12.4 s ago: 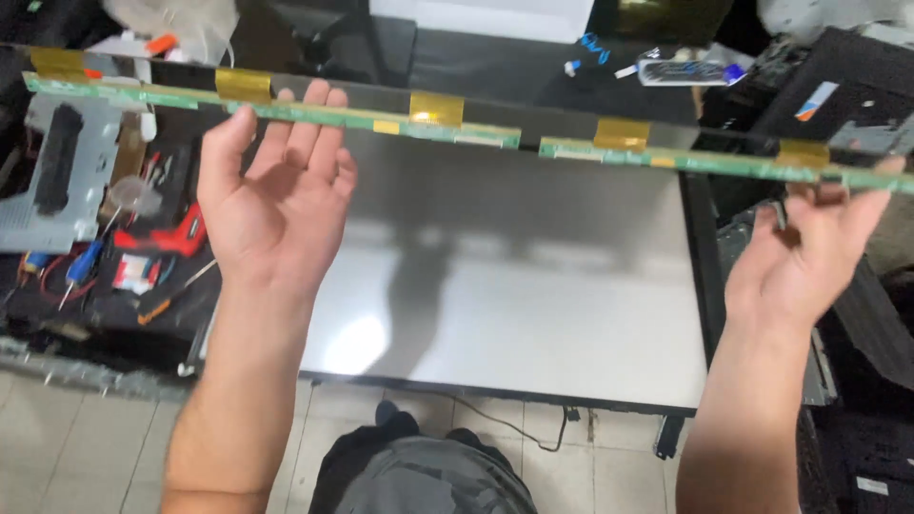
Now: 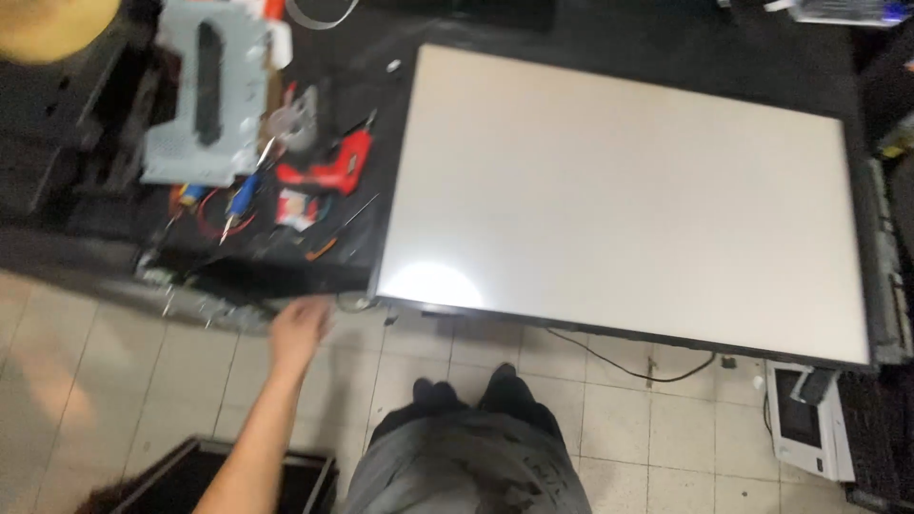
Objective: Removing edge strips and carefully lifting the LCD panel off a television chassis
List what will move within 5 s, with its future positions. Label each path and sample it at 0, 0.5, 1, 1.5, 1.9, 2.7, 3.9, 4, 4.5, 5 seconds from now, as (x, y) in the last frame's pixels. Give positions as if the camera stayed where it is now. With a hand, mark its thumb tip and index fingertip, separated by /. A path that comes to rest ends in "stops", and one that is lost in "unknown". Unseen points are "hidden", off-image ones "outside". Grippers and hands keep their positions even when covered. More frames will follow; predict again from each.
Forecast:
television chassis with white diffuser: (628, 203) (620, 194) (608, 202) (608, 202) (588, 202) (580, 199) (564, 190) (564, 189) (563, 208) (592, 228)
left hand: (327, 304)/(323, 302) (364, 283)/(366, 288) (349, 315)/(347, 312) (340, 239)/(337, 227) (339, 236)/(340, 226) (383, 275)/(385, 274) (374, 287)/(373, 284) (374, 287)/(372, 284) (369, 282)/(364, 282) (365, 276)/(369, 269)
right hand: (598, 485)/(584, 486) (606, 398)/(586, 397) (505, 346)/(496, 337) (481, 325)/(479, 325) (486, 326)/(483, 329) (485, 322)/(485, 328) (542, 330)/(536, 337) (542, 330)/(535, 335) (649, 362)/(630, 351) (615, 341)/(608, 343)

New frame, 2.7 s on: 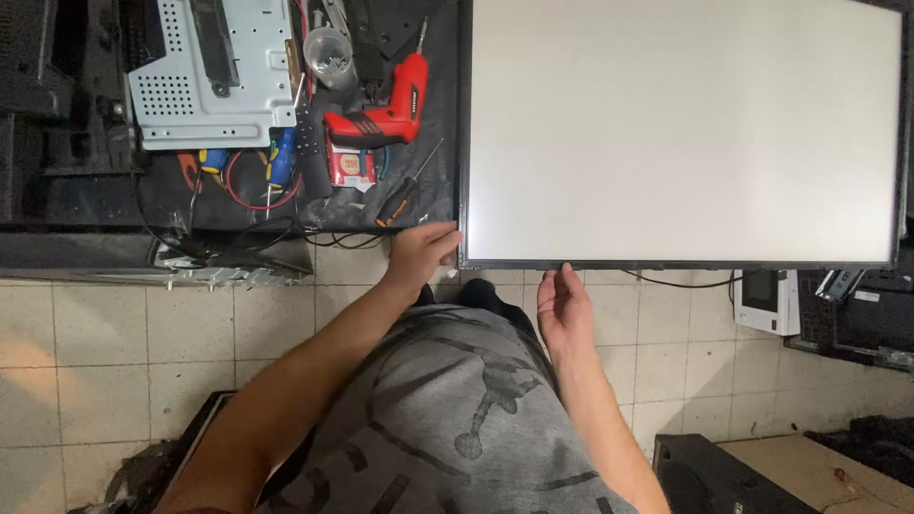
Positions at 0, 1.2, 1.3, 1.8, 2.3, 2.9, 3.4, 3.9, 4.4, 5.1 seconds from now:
television chassis with white diffuser: (678, 131) (652, 119) (653, 118) (643, 138) (668, 156) (679, 168) (684, 168) (697, 180) (705, 170) (703, 162)
left hand: (461, 232)/(452, 228) (452, 246)/(443, 240) (451, 246)/(443, 241) (438, 239)/(432, 239) (434, 234)/(434, 223) (436, 233)/(429, 232) (444, 235)/(436, 236) (475, 243)/(461, 249) (478, 245)/(466, 248) (501, 270)/(496, 270)
right hand: (566, 267)/(565, 273) (621, 268)/(609, 273) (622, 268)/(610, 273) (720, 287)/(698, 277) (688, 271)/(678, 272) (637, 273)/(638, 278) (639, 267)/(632, 268) (644, 260)/(638, 271) (647, 261)/(640, 270) (632, 262)/(619, 262)

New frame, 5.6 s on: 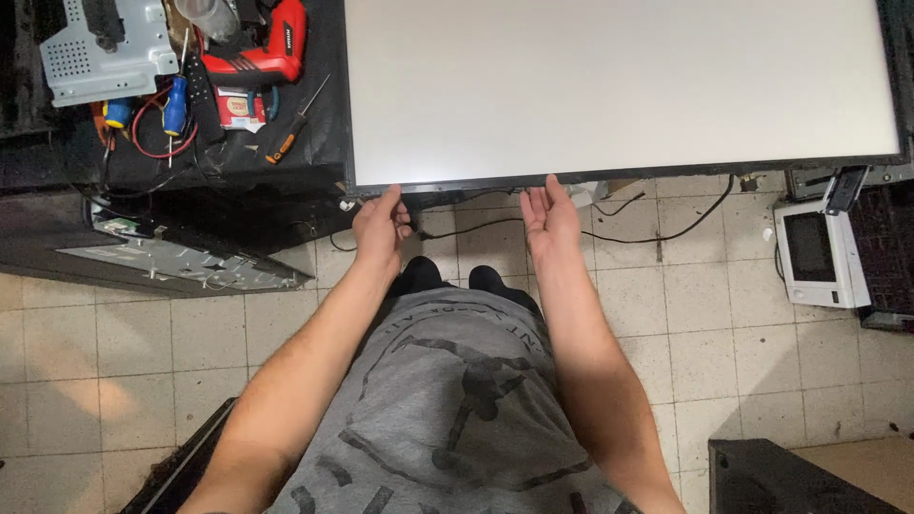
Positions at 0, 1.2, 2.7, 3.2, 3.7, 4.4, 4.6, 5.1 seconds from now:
television chassis with white diffuser: (614, 46) (586, 33) (586, 33) (586, 33) (586, 33) (587, 35) (588, 26) (541, 27)
orange and black screwdriver: (296, 126) (380, 253) hidden (390, 218) (381, 231) (370, 249) (348, 260) hidden
left hand: (396, 187)/(397, 203) (389, 257)/(384, 243) (393, 207)/(394, 202) (391, 221)/(393, 214) (397, 215)/(399, 211) (373, 255)/(376, 240) (354, 262)/(353, 247) (316, 199)/(333, 213)
right hand: (551, 177)/(546, 184) (414, 208)/(413, 180) (403, 195)/(404, 183) (399, 194)/(406, 189) (399, 190)/(407, 189) (402, 196)/(405, 178) (401, 198)/(407, 181) (395, 206)/(395, 186)

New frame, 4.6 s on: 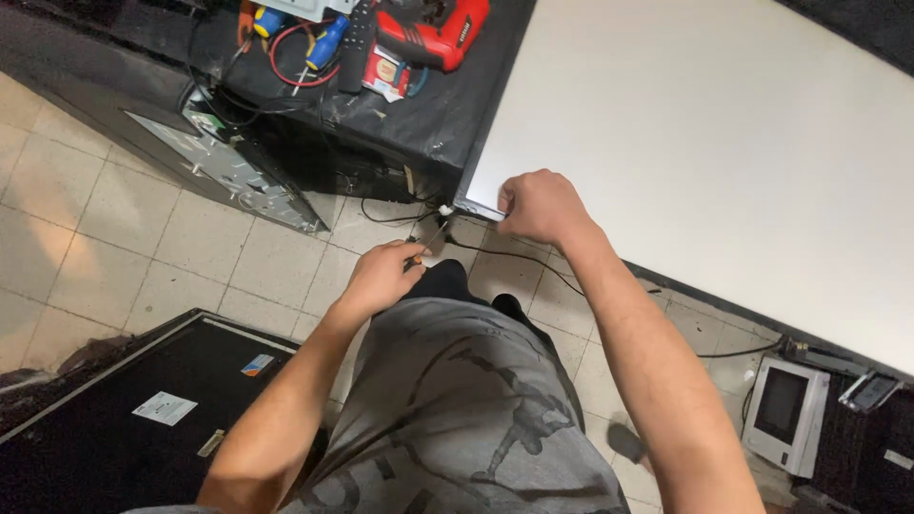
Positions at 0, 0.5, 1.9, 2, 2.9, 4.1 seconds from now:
television chassis with white diffuser: (735, 157) (690, 135) (699, 104) (704, 101) (696, 105) (684, 115)
orange and black screwdriver: (416, 258) hidden hidden hidden (446, 215) (392, 181)
left hand: (423, 265)/(424, 248) (415, 191)/(418, 206) (456, 202)/(453, 232) (458, 204)/(455, 234) (469, 192)/(451, 226) (454, 179)/(431, 194)
right hand: (498, 229)/(509, 215) (486, 232)/(495, 214) stops

